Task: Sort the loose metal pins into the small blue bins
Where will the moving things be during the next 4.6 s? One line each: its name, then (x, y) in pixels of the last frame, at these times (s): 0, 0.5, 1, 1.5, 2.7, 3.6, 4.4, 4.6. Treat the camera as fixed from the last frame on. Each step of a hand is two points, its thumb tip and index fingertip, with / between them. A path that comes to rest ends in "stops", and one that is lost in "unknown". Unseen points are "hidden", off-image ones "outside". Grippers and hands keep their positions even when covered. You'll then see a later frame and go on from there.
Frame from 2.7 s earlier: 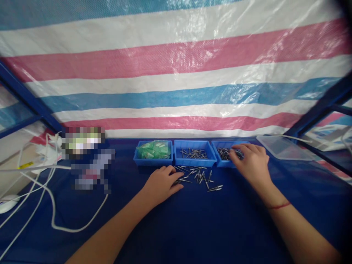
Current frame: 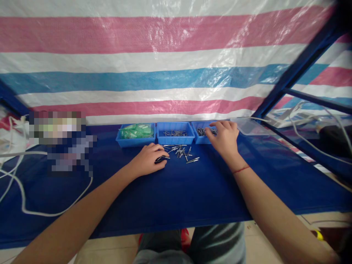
metal pin: (165, 157) (172, 152) (170, 158) (173, 155) (172, 152) hidden hidden hidden
metal pin: hidden hidden hidden hidden hidden (165, 158) (173, 152) (172, 153)
left hand: (166, 161)/(169, 158) (169, 155)/(171, 155) (172, 160)/(170, 159) (172, 158)/(174, 154) (171, 154)/(171, 156) (163, 158)/(164, 160) (172, 155)/(172, 157) (173, 157)/(173, 159)
right hand: (208, 129)/(210, 127) (176, 156)/(172, 154) (172, 160)/(169, 163) (173, 160)/(175, 165) (170, 160)/(170, 164) (203, 129)/(203, 128) (176, 151)/(174, 153) (175, 153)/(175, 154)

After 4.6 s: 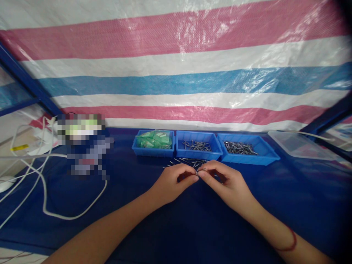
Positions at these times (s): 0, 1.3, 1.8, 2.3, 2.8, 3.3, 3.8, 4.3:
metal pin: hidden (188, 163) (195, 171) (196, 173) (198, 174) (197, 172) (194, 171) hidden
left hand: (198, 179)/(197, 179) (186, 166)/(189, 167) (196, 174)/(198, 165) (196, 173)/(196, 174) (197, 178)/(197, 178) (196, 176)/(197, 178) (193, 171)/(195, 173) (190, 180)/(190, 168)
right hand: (201, 175)/(201, 175) (212, 166)/(209, 166) (196, 178)/(194, 179) (196, 179)/(194, 181) (196, 181)/(195, 185) (195, 180)/(196, 187) (195, 178)/(194, 179) (246, 143)/(247, 145)

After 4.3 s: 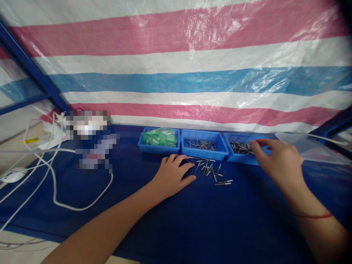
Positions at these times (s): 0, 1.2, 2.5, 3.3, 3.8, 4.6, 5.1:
metal pin: hidden (199, 168) (201, 164) (235, 144) hidden hidden hidden
metal pin: hidden hidden hidden hidden hidden (193, 171) (204, 170)
left hand: (196, 177)/(195, 166) (197, 165)/(201, 170) (197, 165)/(199, 166) (192, 174)/(193, 170) (188, 182)/(185, 169) (190, 171)/(190, 173) (202, 174)/(204, 178)
right hand: (254, 142)/(254, 144) (200, 176)/(201, 173) (204, 171)/(203, 171) (237, 147)/(237, 139) (208, 175)/(205, 172) (204, 178)/(199, 171) (209, 171)/(208, 172)

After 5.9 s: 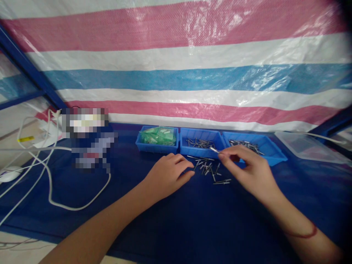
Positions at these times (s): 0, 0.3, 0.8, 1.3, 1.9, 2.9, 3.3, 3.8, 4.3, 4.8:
metal pin: hidden (168, 172) (171, 174) (199, 175) (200, 174) (199, 174) (207, 159) hidden hidden hidden
metal pin: hidden (183, 170) (183, 170) hidden hidden hidden hidden (184, 173) (201, 172) (202, 175)
left hand: (195, 174)/(195, 170) (174, 186)/(170, 170) (167, 173)/(167, 176) (197, 177)/(198, 180) (200, 179)/(202, 184) (201, 181)/(200, 181) (197, 173)/(196, 169) (183, 170)/(181, 171) (202, 175)/(200, 177) (204, 182)/(202, 182)
right hand: (222, 158)/(221, 157) (239, 145)/(239, 143) (222, 158)/(220, 155) (206, 179)/(201, 178) (205, 179)/(203, 178) (205, 177)/(204, 180) (216, 164)/(214, 166) (237, 149)/(239, 141) (206, 177)/(203, 176) (207, 176)/(207, 179)

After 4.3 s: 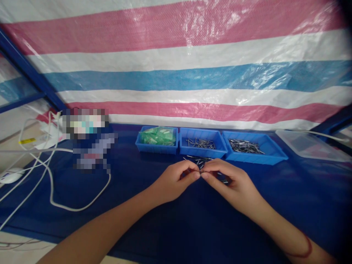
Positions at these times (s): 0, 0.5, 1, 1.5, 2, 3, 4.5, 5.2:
metal pin: (200, 172) (201, 175) (215, 150) hidden hidden hidden hidden hidden
metal pin: hidden hidden hidden (192, 168) (197, 165) (201, 171) hidden hidden
left hand: (201, 175)/(199, 177) (204, 182)/(201, 182) (197, 171)/(195, 169) (190, 171)/(194, 168) (194, 167)/(196, 162) (204, 181)/(202, 183) (200, 186)/(211, 176) (196, 177)/(201, 174)
right hand: (205, 177)/(203, 176) (206, 176)/(206, 179) (224, 157)/(223, 157) (222, 164)/(220, 166) (201, 174)/(199, 169) (204, 175)/(204, 176) (232, 150)/(231, 150) (225, 155)/(223, 157)

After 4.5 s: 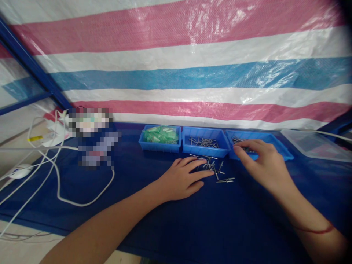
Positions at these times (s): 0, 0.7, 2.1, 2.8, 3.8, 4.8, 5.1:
left hand: (203, 184)/(214, 174) (199, 175)/(204, 172) (201, 169)/(201, 165) (203, 170)/(199, 166) (206, 174)/(203, 170) (202, 166)/(199, 160) (201, 166)/(202, 165)
right hand: (235, 148)/(234, 149) (229, 154)/(227, 155) (206, 174)/(201, 168) (208, 171)/(204, 172) (207, 173)/(203, 174) (204, 170)/(200, 173) (203, 170)/(198, 173)

